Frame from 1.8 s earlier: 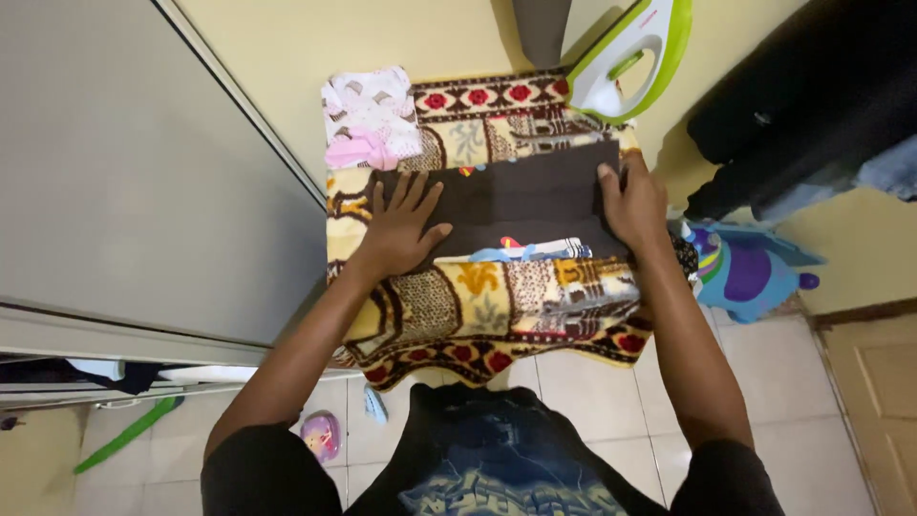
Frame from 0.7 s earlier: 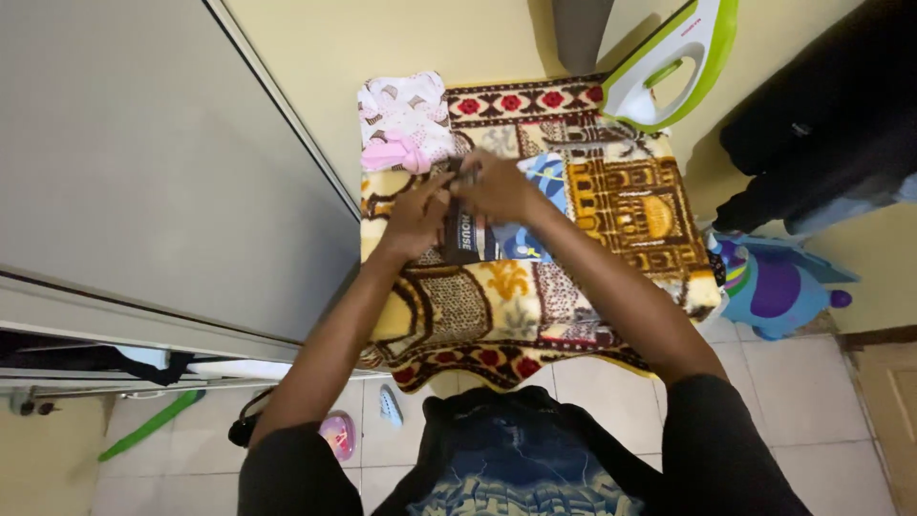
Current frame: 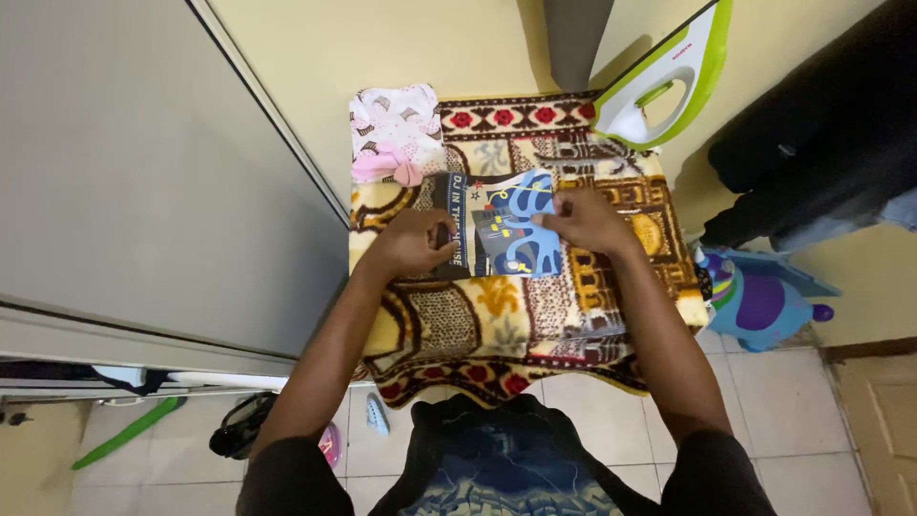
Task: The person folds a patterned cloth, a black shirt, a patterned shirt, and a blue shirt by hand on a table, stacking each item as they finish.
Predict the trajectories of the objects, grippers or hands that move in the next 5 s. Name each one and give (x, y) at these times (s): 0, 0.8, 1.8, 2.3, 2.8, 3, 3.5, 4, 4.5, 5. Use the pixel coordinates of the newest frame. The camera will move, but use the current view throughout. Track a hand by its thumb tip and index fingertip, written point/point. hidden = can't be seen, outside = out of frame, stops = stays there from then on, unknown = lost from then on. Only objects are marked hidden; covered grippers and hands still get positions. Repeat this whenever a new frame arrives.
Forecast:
dark T-shirt with blue cartoon print: (494, 225) (435, 177) (399, 116) (393, 121) (399, 119) (398, 118) (415, 127) stops
left hand: (454, 248)/(451, 232) (341, 166)/(408, 146) (364, 112)/(365, 103) (356, 127)/(332, 89) (399, 117)/(379, 96) (402, 121)/(379, 93) (459, 135)/(456, 107) (585, 200)/(589, 187) (795, 196)/(789, 195) (726, 235)/(712, 235)
right hand: (537, 219)/(557, 228) (487, 162)/(494, 148) (432, 109)/(434, 82) (442, 117)/(433, 89) (427, 124)/(422, 86) (418, 130)/(422, 87) (469, 140)/(461, 113) (618, 226)/(613, 193) (715, 225)/(712, 235) (649, 321)/(651, 320)

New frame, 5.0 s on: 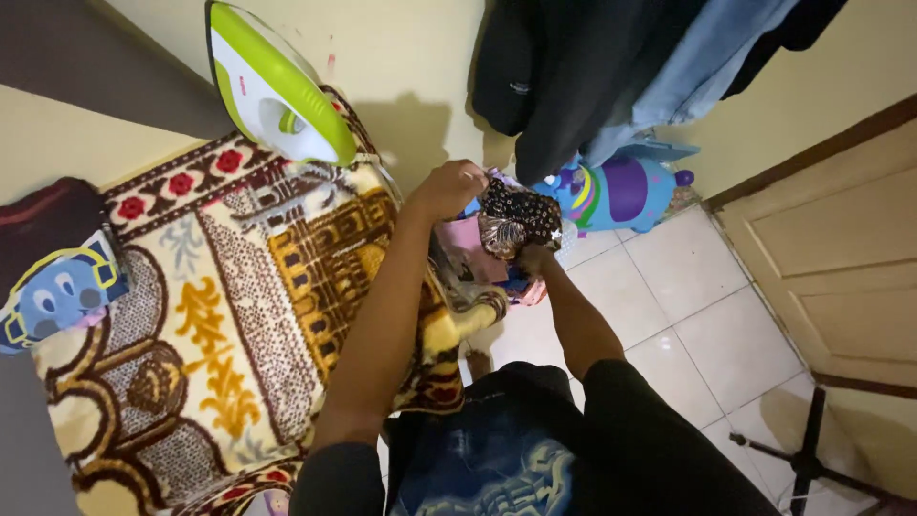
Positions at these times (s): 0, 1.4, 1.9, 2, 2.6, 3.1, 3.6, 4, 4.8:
black garment with small orange ring pattern: (524, 212) (452, 195) (283, 176) (239, 218) (199, 309) (152, 335) (24, 383) outside outside
left hand: (483, 181)/(478, 182) (429, 115)/(441, 119) (172, 198)/(202, 171) (122, 241)/(124, 232) (117, 309)/(135, 312) (10, 361)/(45, 321) outside outside outside
right hand: (513, 260)/(517, 257) (479, 200)/(491, 136) (458, 84)/(453, 65) (397, 81)/(383, 66) (231, 246)/(266, 241) (218, 206)/(233, 196) (158, 206)/(132, 181) (74, 244)/(35, 224) (220, 198)/(213, 192)

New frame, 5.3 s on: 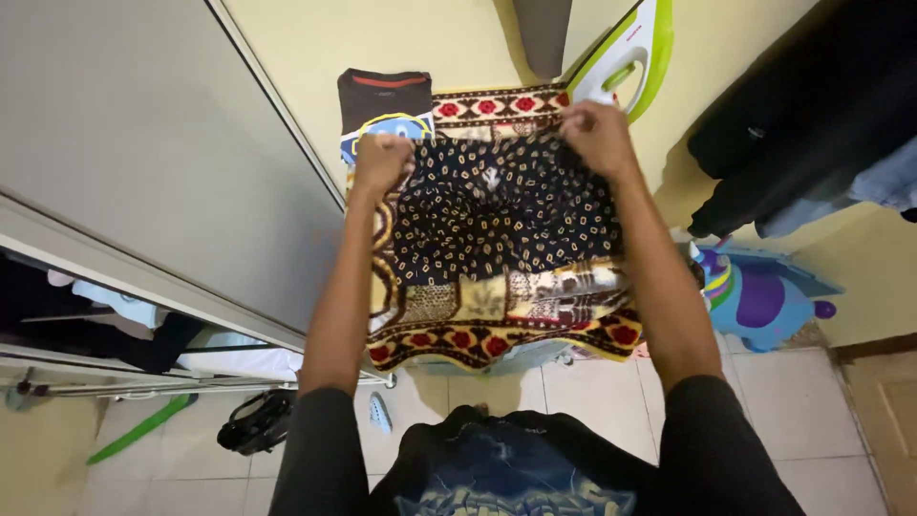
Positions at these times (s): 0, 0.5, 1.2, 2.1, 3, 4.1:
black garment with small orange ring pattern: (502, 208) (496, 187) (506, 221) (499, 211) (514, 161) (501, 187)
left hand: (406, 145)/(411, 158) (428, 211)/(432, 199) (446, 186)/(422, 163) (428, 158)/(413, 166) (530, 95)/(527, 114) (483, 228)/(489, 217)
right hand: (568, 130)/(563, 115) (556, 208)/(552, 190) (548, 172)/(565, 148) (559, 143)/(583, 131) (523, 97)/(544, 95) (542, 213)/(544, 193)

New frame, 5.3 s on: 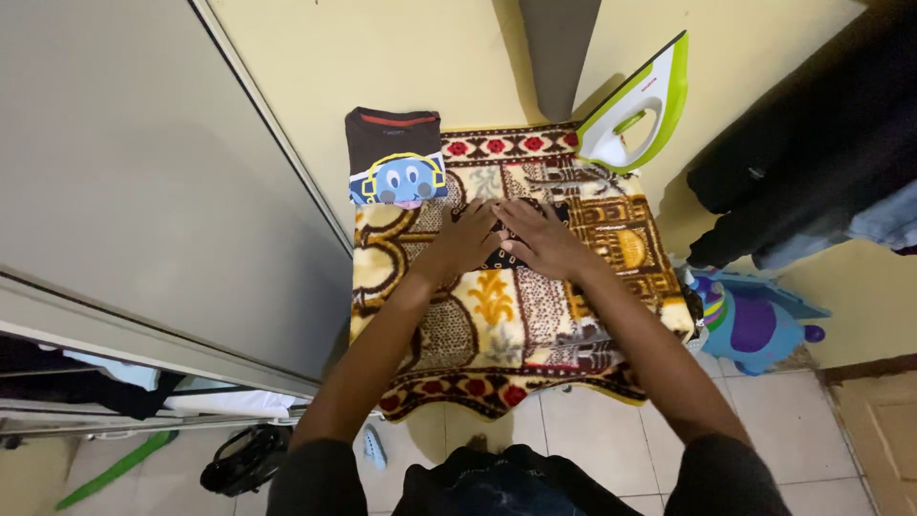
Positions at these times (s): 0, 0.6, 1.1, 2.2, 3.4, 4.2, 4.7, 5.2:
black garment with small orange ring pattern: (506, 234) (512, 237) (506, 230) (397, 146) (417, 145) stops
brown batik garment: hidden hidden hidden hidden hidden (680, 299) (680, 299) (635, 310)
left hand: (502, 234)/(498, 207) (485, 231)/(477, 206) (457, 198)/(455, 192) (388, 161)/(358, 164) (506, 205)/(510, 180) (520, 216)/(516, 185) (689, 237)/(680, 203) (740, 224)/(729, 206)
right hand: (503, 243)/(495, 204) (512, 232)/(519, 203) (517, 220)/(519, 201) (456, 160)/(449, 152) (529, 206)/(523, 180) (570, 225)/(584, 190) (645, 249)/(644, 216) (649, 313)/(653, 319)

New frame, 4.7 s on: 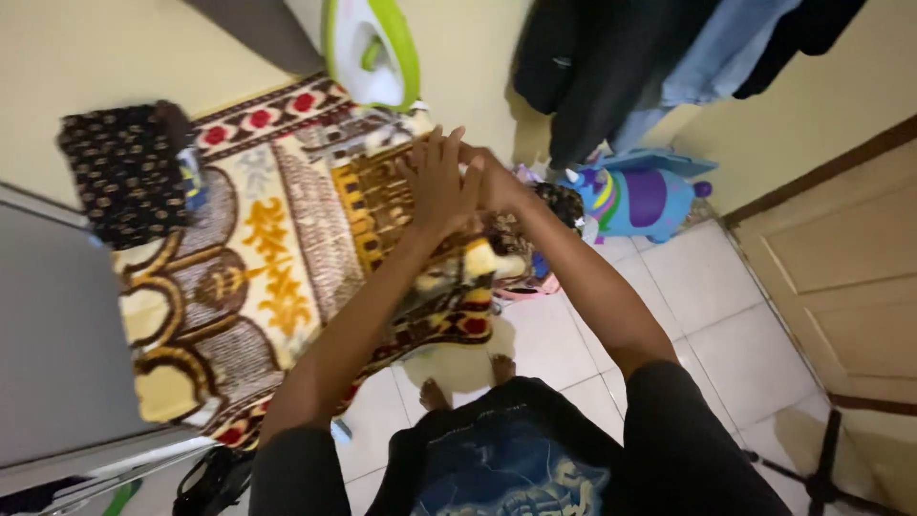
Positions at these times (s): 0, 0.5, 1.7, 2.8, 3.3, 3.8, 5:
brown batik garment: (504, 232) (511, 229) (563, 137) (288, 215) (270, 229) (281, 226) (279, 245)
left hand: (478, 160)/(461, 126) (544, 121)/(535, 102) (543, 106)/(543, 102) (195, 194)/(203, 191) (139, 199)/(134, 176) (322, 279)/(315, 234) (295, 340)/(274, 277)
right hand: (451, 184)/(438, 150) (523, 228)/(530, 232) (585, 87)/(587, 68) (342, 108)/(326, 73) (439, 224)/(415, 207) (381, 239)/(311, 182) (371, 278)/(301, 224)

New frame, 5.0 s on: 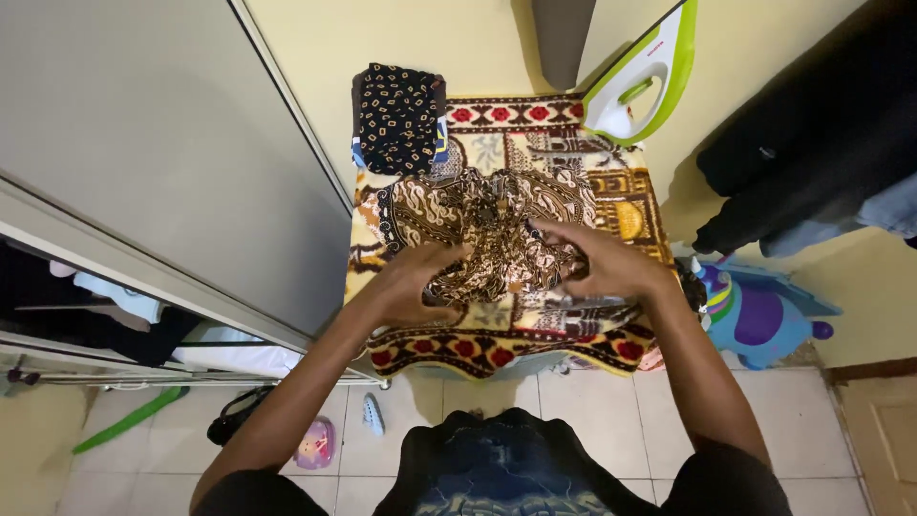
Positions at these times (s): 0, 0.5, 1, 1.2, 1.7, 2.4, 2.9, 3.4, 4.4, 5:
brown batik garment: (491, 229) (503, 241) (486, 216) (497, 209) (544, 159) (507, 205) (507, 197) (490, 192) (499, 204) (492, 136)
left hand: (456, 316)/(465, 254) (404, 244)/(439, 226) (431, 116)/(447, 93) (432, 106)/(465, 89) (521, 120)/(520, 90) (478, 227)/(471, 212) (475, 178)/(461, 188) (483, 173)/(486, 149) (485, 210)/(467, 166) (462, 121)/(460, 130)
right hand: (561, 292)/(530, 221) (584, 254)/(583, 240) (494, 158)/(508, 129) (522, 178)/(520, 138) (564, 104)/(590, 85) (538, 230)/(564, 234) (538, 188)/(557, 169) (485, 214)/(480, 171) (494, 212)/(498, 172) (514, 115)/(502, 138)

